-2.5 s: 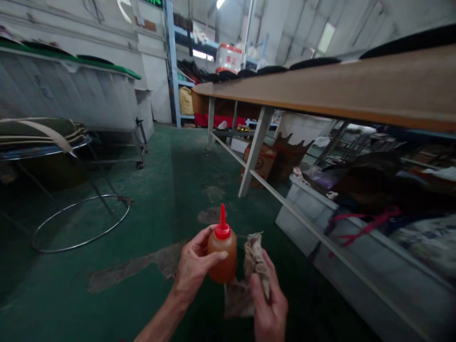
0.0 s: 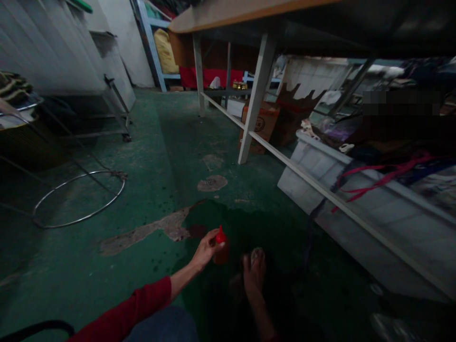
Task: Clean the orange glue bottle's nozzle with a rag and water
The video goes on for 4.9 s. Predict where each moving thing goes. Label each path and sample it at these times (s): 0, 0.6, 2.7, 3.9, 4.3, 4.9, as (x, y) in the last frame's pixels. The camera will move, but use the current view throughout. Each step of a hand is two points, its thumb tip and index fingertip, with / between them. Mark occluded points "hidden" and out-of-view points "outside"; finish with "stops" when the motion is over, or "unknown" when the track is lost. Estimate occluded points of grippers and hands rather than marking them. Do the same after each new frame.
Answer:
orange glue bottle with red nozzle: (221, 250) (215, 261) (217, 263) (215, 261) stops
dirty beige rag: (255, 258) (230, 259) (228, 263) (227, 262) (223, 262) (232, 270)
left hand: (224, 244)/(225, 233) (217, 263)/(219, 261) (215, 266)/(221, 264) (210, 262)/(216, 257) (209, 262)/(217, 259) (214, 265)/(218, 260)
right hand: (247, 257)/(254, 249) (229, 259)/(230, 257) (222, 263)/(224, 261) (220, 262)/(223, 259) (220, 260)/(221, 255) (232, 285)/(230, 275)

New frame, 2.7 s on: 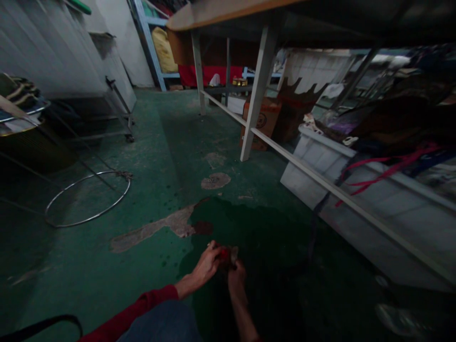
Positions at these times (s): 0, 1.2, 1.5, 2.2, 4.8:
dirty beige rag: (234, 256) (233, 256) (229, 256) (238, 263) (241, 272)
right hand: (228, 257)/(230, 255) (226, 256)/(229, 253) (227, 254)/(227, 250) (238, 278)/(236, 268) (240, 296)/(239, 275)

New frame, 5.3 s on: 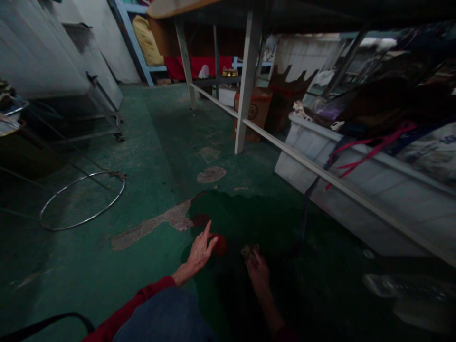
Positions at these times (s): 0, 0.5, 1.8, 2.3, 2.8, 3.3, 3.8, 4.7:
dirty beige rag: (249, 255) (243, 266) (238, 256) (244, 257) (239, 267) (243, 269) (246, 261) (247, 264)
left hand: (217, 240)/(215, 223) (227, 250)/(231, 250) (239, 250)/(247, 262) (244, 256)/(245, 255) (241, 258)/(245, 263) (249, 261)/(251, 263) unknown
right hand: (251, 260)/(251, 250) (246, 263)/(245, 256) (231, 264)/(230, 256) (237, 257)/(237, 253) (227, 280)/(228, 272) (251, 257)/(251, 250) (236, 270)/(239, 256) (243, 267)/(242, 257)

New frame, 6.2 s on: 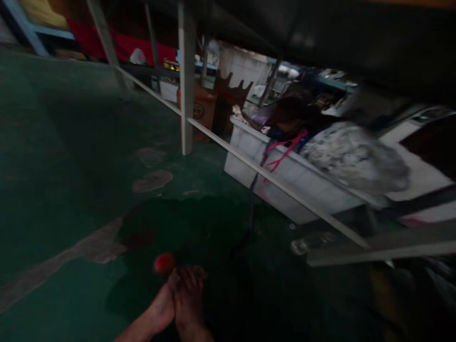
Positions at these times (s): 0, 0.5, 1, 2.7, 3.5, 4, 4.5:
orange glue bottle with red nozzle: (165, 264) (165, 264) (165, 264) (165, 264) (162, 271) (159, 276) (159, 280)
dirty beige rag: (195, 276) (208, 267) (198, 268) (182, 254) (173, 262) (169, 264) (166, 267)
right hand: (178, 288)/(176, 268) (198, 280)/(196, 264) (199, 269)/(196, 264) (182, 258)/(183, 250) (170, 257)/(170, 255) (166, 268)/(164, 267) (163, 276)/(155, 271)

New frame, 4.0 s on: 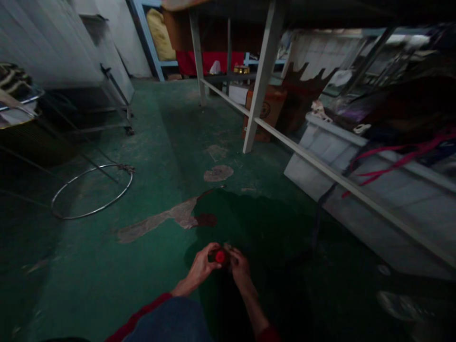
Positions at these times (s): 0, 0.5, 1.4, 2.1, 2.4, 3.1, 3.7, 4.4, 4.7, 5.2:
orange glue bottle with red nozzle: (221, 257) (221, 260) (219, 261) (227, 250) (227, 249) (228, 253) (226, 256) stops
dirty beige rag: (229, 251) (228, 253) (239, 249) (244, 214) (236, 233) (229, 243) (233, 249) (233, 257) (229, 248) (227, 275)
left hand: (220, 266)/(222, 246) (219, 267)/(224, 253) (222, 268)/(223, 253) (222, 255)/(230, 243) (222, 254)/(228, 247) (223, 255)/(230, 249) (221, 260)/(229, 251) (226, 258)/(228, 250) (223, 260)/(223, 236) (223, 261)/(219, 233)
right hand: (227, 253)/(224, 251) (226, 259)/(220, 252) (241, 257)/(237, 251) (242, 219)/(242, 215) (235, 235)/(233, 230) (234, 248)/(226, 243) (234, 256)/(228, 248) (232, 261)/(230, 253) (229, 255)/(224, 248) (229, 277)/(222, 269)

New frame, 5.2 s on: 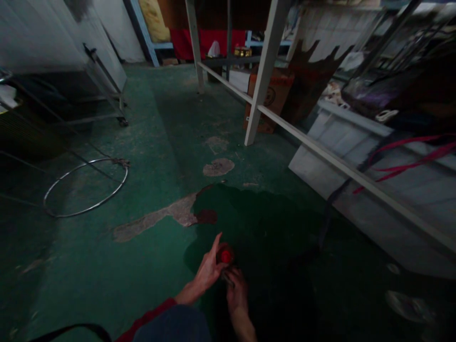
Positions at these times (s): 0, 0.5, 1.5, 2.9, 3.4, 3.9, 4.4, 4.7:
orange glue bottle with red nozzle: (225, 256) (225, 253) (225, 251) (233, 255) (223, 242) stops
dirty beige rag: (229, 275) (231, 268) (235, 257) hidden (239, 223) (227, 236) (230, 238) (231, 239)
left hand: (224, 261)/(220, 231) (224, 259)/(218, 229) (226, 258)/(229, 243) (228, 253)/(236, 246) (223, 244)/(225, 239) (217, 245)/(225, 239) (221, 243)/(222, 240) (222, 240)/(225, 238)
right hand: (231, 276)/(223, 268) (226, 244)/(218, 245) (238, 258)/(231, 249) (230, 249)/(232, 243) (241, 237)/(236, 226) (226, 248)/(223, 235) unknown

